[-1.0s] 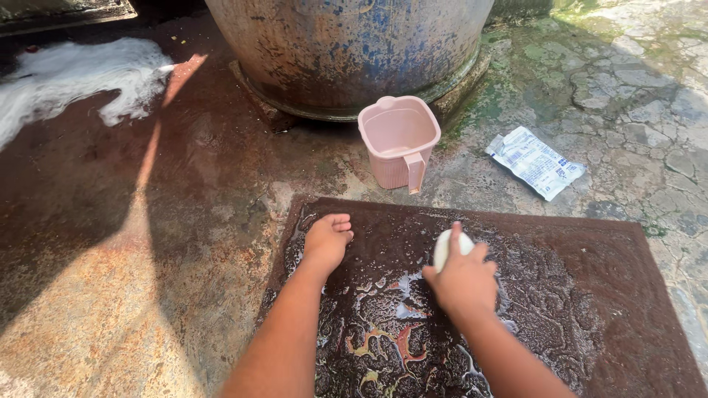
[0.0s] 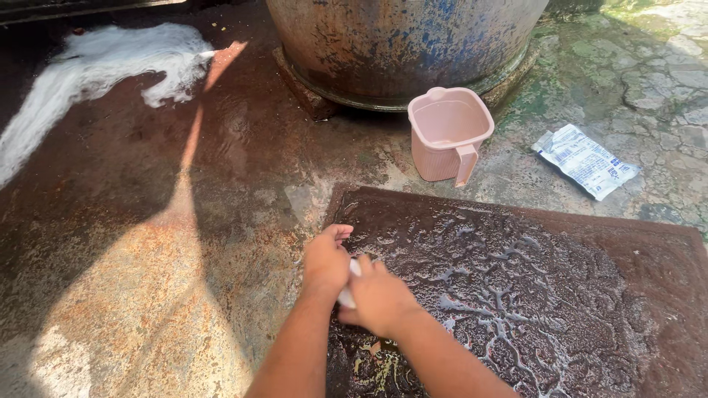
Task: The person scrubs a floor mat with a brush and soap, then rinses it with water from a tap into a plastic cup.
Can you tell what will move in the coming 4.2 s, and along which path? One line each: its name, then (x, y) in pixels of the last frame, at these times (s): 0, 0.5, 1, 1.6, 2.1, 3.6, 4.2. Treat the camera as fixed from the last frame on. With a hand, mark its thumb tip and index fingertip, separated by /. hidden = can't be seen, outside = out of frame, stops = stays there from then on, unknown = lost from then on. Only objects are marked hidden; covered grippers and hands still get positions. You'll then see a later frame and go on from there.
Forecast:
white scrub brush: (354, 285) (421, 228) (457, 234) (346, 328) (516, 287) (454, 249) (490, 226)
left hand: (344, 248)/(349, 230) (303, 254)/(315, 232) (314, 264)/(326, 240) (357, 259)/(369, 232) (333, 287)/(355, 257) (372, 300)/(368, 252) (370, 271)/(366, 243)
right hand: (340, 319)/(348, 267) (397, 251)/(429, 200) (432, 259)/(469, 205) (331, 361)/(341, 304) (482, 302)/(535, 257) (431, 269)/(467, 225) (468, 240)/(505, 205)

